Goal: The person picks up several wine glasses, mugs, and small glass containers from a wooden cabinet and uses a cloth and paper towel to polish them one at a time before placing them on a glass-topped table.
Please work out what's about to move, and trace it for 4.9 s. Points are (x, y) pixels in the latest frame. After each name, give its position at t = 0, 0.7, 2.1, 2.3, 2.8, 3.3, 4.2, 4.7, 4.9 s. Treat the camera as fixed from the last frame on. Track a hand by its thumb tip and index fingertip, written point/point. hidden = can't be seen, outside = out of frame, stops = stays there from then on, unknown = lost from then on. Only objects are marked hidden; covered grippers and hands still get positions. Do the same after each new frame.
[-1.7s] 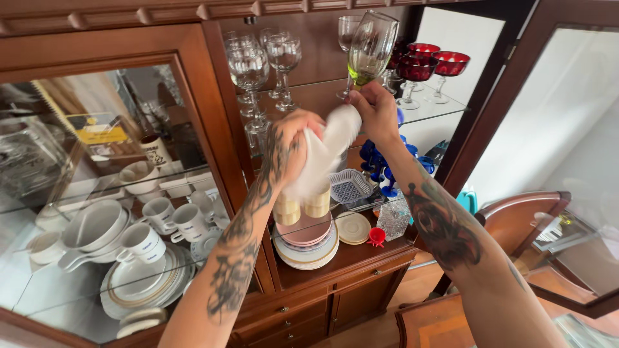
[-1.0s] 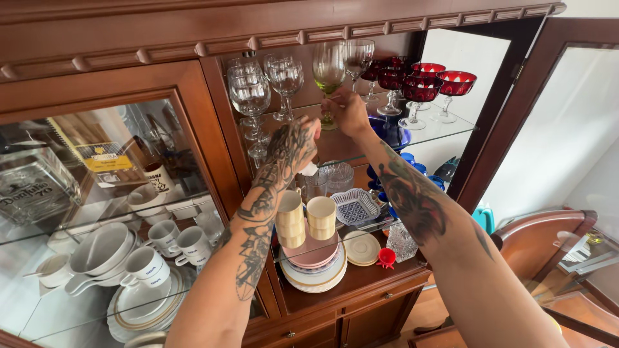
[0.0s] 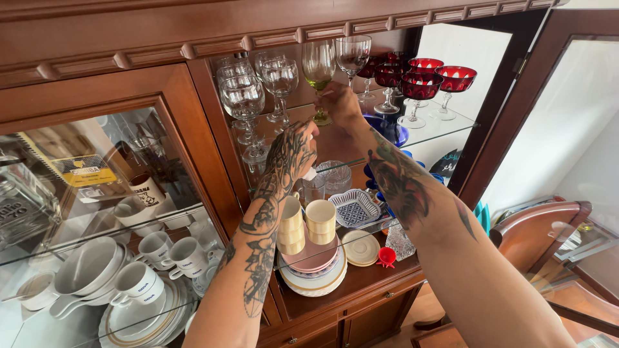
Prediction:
green-tinted wine glass: (318, 73) (317, 72) (317, 82) (320, 81) (318, 81) (317, 83) (330, 90) hidden hidden
clear wine glass: (352, 59) (352, 59) (349, 65) (356, 67) (363, 69) (363, 71) (374, 80) hidden hidden
white zigzag-edged cloth: (309, 173) (309, 173) (310, 162) (311, 161) (309, 160) (309, 160) (318, 225) (405, 344) outside
left hand: (310, 142)/(312, 134) (313, 142)/(314, 138) (324, 132)/(314, 123) (324, 136)/(315, 127) (325, 135)/(316, 126) (324, 135)/(314, 126) (335, 183)/(334, 174) (416, 316)/(416, 314) outside
right hand: (318, 101)/(320, 96) (317, 101)/(320, 97) (341, 119)/(345, 106) (346, 124)/(353, 118) (353, 129)/(360, 119) (354, 131)/(359, 113) (415, 186)/(418, 176) outside outside

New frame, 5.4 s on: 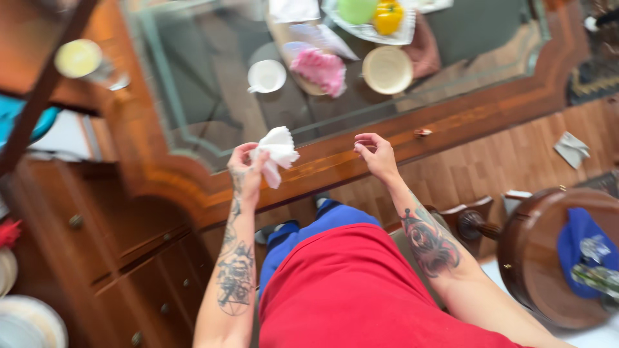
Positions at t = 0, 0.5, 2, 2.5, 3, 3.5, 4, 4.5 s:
white zigzag-edged cloth: (277, 153) (310, 138) (322, 164) stops
pink striped cloth: (319, 70) (319, 70) (271, 138) (200, 217) (185, 208) (182, 218) (164, 225) (208, 205)
small dark figurine: (422, 132) (421, 134) (282, 138) (249, 145) (236, 171) (228, 175) (221, 180) (228, 176)
left hand: (267, 152)/(257, 144) (306, 125)/(298, 113) (277, 147)/(262, 132) (185, 210)/(183, 205) (173, 212)/(183, 203) (201, 217)/(169, 197) (127, 240)/(129, 212) (197, 194)/(203, 184)
right hand: (357, 146)/(355, 139) (419, 130)/(427, 119) (285, 145)/(285, 134) (253, 152)/(240, 149) (225, 188)/(212, 177) (213, 198)/(197, 200) (217, 197)/(204, 193) (223, 203)/(212, 184)

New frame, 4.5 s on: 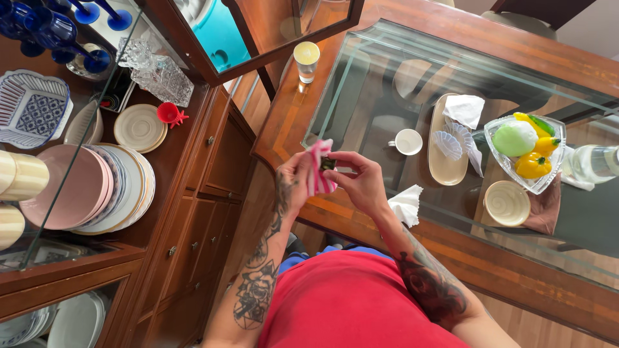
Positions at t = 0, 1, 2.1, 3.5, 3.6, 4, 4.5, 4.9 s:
white zigzag-edged cloth: (405, 205) (405, 205) (405, 205) (282, 162) (273, 158) (201, 181) (80, 240) outside
pink striped cloth: (318, 167) (333, 165) (449, 160) (445, 177) stops
small dark figurine: (328, 163) (342, 171) (481, 217) (294, 171) (274, 166) (230, 168) (127, 178) outside
left hand: (312, 156)/(317, 154) (330, 148)/(335, 150) (442, 148)/(443, 138) (263, 166)/(283, 162) (270, 176)/(276, 160) (211, 191)/(215, 175) (119, 226)/(86, 219) outside
right hand: (328, 174)/(330, 156) (342, 182)/(357, 163) (480, 225)/(489, 220) (303, 175)/(299, 163) (285, 174)/(279, 163) (230, 176)/(225, 166) (141, 194)/(134, 187) outside

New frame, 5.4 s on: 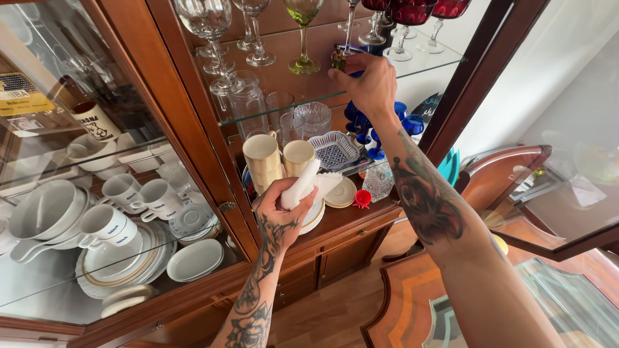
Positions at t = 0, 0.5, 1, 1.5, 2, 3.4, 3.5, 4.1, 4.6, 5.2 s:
white zigzag-edged cloth: (309, 186) (310, 195) (316, 200) (356, 239) (467, 335) (527, 315) (526, 331) stops
cream mug: (261, 153) (261, 153) (261, 153) (261, 153) (261, 153) (261, 153) (261, 153) (261, 153) (275, 157) (302, 156)
left hand: (316, 192)/(303, 182) (316, 200)/(306, 190) (322, 206)/(311, 196) (349, 228)/(355, 232) (429, 284)/(431, 286) (477, 314)/(473, 310) (472, 309)/(468, 306) (349, 249)/(339, 229) (298, 245)/(292, 230) (310, 241)/(308, 229)
right hand: (334, 74)/(348, 64) (335, 76)/(351, 66) (348, 77)/(366, 63) (367, 245)/(365, 224) (479, 334)/(476, 330) (521, 320)/(513, 313) (509, 310)/(500, 307) (383, 231)/(386, 210) (268, 179)/(287, 127) (288, 175)/(314, 128)

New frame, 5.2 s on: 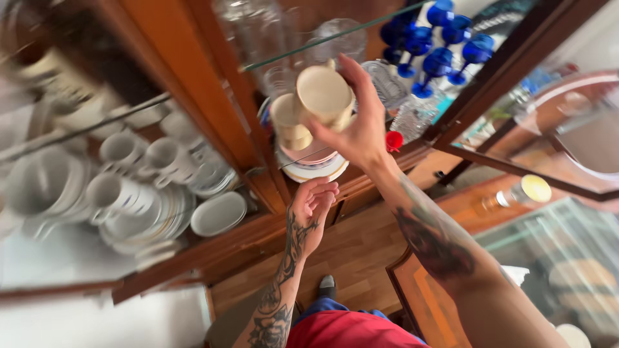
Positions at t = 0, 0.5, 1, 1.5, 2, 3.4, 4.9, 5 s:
cream mug: (324, 95) (557, 277) outside outside outside hidden hidden hidden
cream mug: (335, 91) (335, 91) (335, 91) (335, 91) (335, 91) (335, 91) (288, 47) (280, 82)
left hand: (332, 194)/(328, 180) (494, 260)/(497, 250) outside outside outside (407, 211)/(409, 203) (262, 165)/(258, 154) (270, 164)/(243, 137)
right hand: (309, 122)/(344, 59) (537, 282)/(611, 277) outside outside outside (510, 270)/(536, 250) (279, 71)/(308, 14) (282, 98)/(299, 38)

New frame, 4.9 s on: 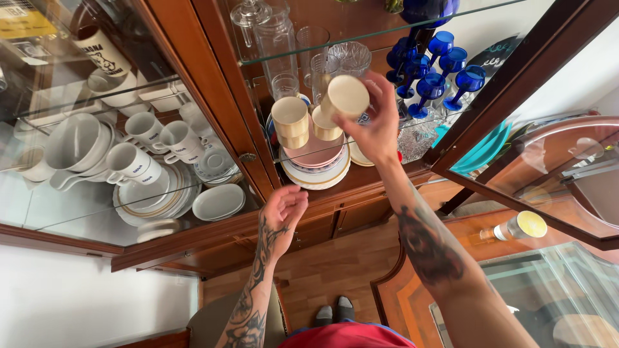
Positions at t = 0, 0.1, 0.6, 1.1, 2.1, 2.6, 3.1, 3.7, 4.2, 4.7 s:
cream mug: (345, 99) (334, 129) (276, 197) (268, 220) outside outside outside outside outside outside
cream mug: (289, 115) (289, 115) (289, 115) (288, 109) outside outside outside outside outside outside
left hand: (304, 202)/(301, 189) (313, 202)/(291, 173) (298, 221)/(260, 174) (292, 246)/(255, 199) outside/(540, 339) outside outside outside outside outside
right hand: (335, 120)/(370, 75) (336, 146)/(360, 96) (297, 155)/(299, 112) (278, 132)/(295, 92) outside outside outside outside outside outside

